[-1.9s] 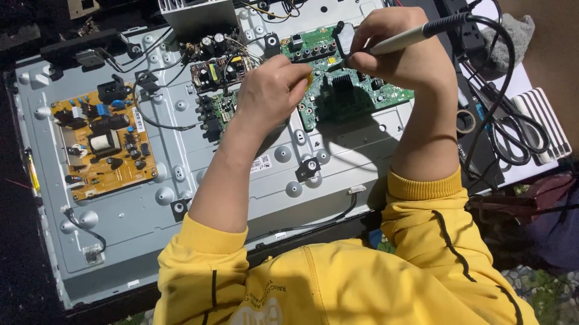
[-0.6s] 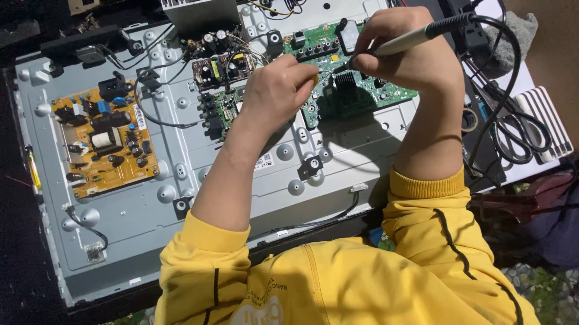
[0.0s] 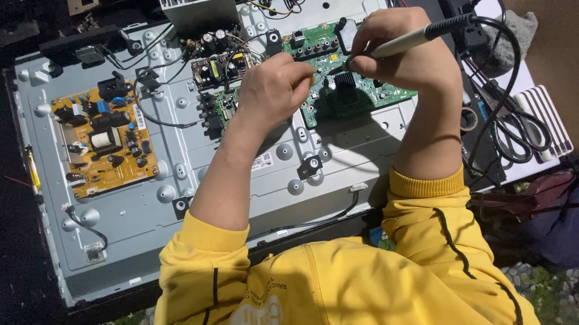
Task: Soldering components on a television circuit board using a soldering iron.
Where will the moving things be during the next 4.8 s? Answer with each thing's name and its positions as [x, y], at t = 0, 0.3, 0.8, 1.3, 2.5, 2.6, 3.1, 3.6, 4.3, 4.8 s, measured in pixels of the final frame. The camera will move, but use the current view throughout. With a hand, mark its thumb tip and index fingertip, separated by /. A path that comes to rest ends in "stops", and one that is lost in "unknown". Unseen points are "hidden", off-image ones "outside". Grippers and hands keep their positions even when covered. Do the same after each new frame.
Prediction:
right hand: [342, 62]/[359, 54] [343, 62]/[358, 56] [347, 63]/[355, 56] [346, 64]/[354, 58] [341, 73]/[353, 64] [343, 69]/[352, 66] [344, 70]/[352, 65] [346, 69]/[354, 62] stops

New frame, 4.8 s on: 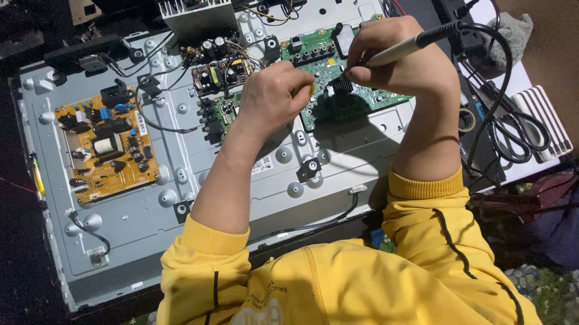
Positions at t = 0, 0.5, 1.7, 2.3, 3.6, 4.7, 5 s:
white and black soldering iron: [388, 55] [389, 55] [392, 53] [381, 66] [403, 47] [413, 45] [410, 44]
yellow solder wire spool: [312, 89] [312, 89] [315, 90] hidden [319, 80] [315, 75] [321, 75]
left hand: [306, 82]/[312, 84] [306, 82]/[313, 84] [311, 84]/[316, 84] [316, 87]/[318, 84] [317, 83]/[320, 66] [310, 69]/[313, 59] [318, 72]/[319, 59]
right hand: [349, 71]/[354, 67] [349, 71]/[354, 67] [349, 70]/[359, 64] [349, 74]/[354, 71] [368, 55]/[374, 51] stops

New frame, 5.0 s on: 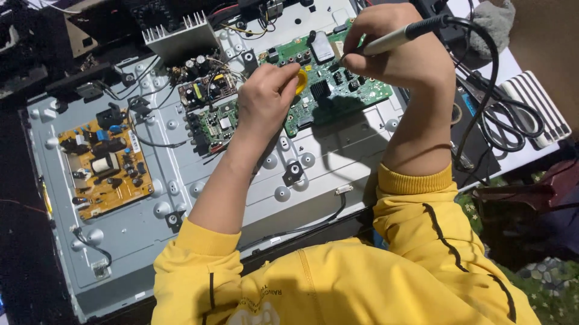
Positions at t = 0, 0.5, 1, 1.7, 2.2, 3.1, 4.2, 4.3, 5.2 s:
white and black soldering iron: [382, 44] [377, 48] [369, 50] [364, 50] [366, 48] [372, 43] [384, 34] [399, 31] [380, 37]
left hand: [297, 78]/[297, 66] [305, 79]/[304, 68] [305, 80]/[304, 71] [305, 80]/[304, 71] [297, 78]/[300, 72] [303, 80]/[303, 72] [286, 73]/[290, 65] [296, 76]/[295, 70] [304, 82]/[305, 76]
right hand: [343, 57]/[352, 53] [346, 60]/[350, 55] [342, 65]/[345, 58] [337, 62]/[344, 57] [340, 62]/[344, 56] [339, 60]/[345, 54] [345, 51]/[354, 45] [355, 50]/[366, 44] [345, 61]/[354, 49]

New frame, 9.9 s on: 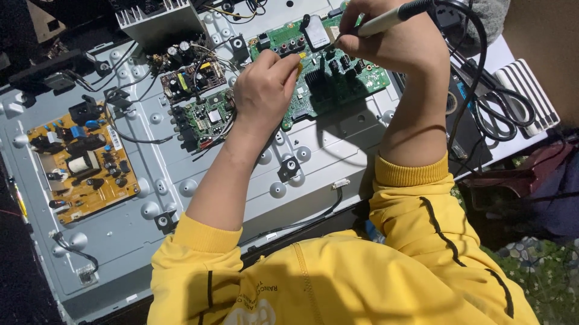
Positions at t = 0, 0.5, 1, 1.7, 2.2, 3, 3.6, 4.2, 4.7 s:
white and black soldering iron: [375, 25] [373, 25] [373, 26] [403, 9] [406, 1] outside [375, 10] [354, 19] [353, 20]
right hand: [335, 46]/[348, 33] [332, 42]/[347, 33] [333, 40]/[346, 34] [363, 29]/[368, 22] [372, 18]/[372, 11] [372, 12]/[373, 4] unknown

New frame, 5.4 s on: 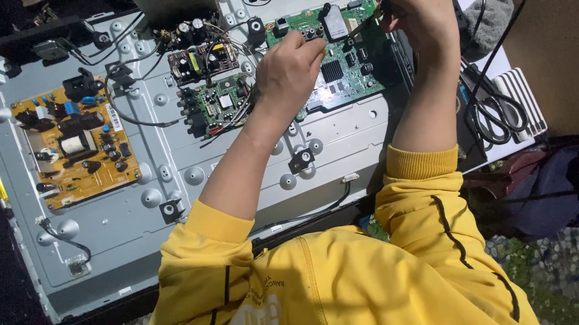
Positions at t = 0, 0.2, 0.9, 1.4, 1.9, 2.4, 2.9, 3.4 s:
white and black soldering iron: [376, 14] [377, 13] [382, 15] [380, 13] [381, 13] [390, 19] [391, 25] [378, 11]
left hand: [322, 51]/[324, 47] [323, 53]/[325, 47] [322, 51]/[325, 51] [316, 48]/[319, 55] [318, 48]/[322, 51] [326, 53]/[328, 51] [328, 56]/[329, 57] [321, 56]/[327, 59]
right hand: outside outside outside outside outside outside [395, 4]/[396, 5] [399, 4]/[397, 7]

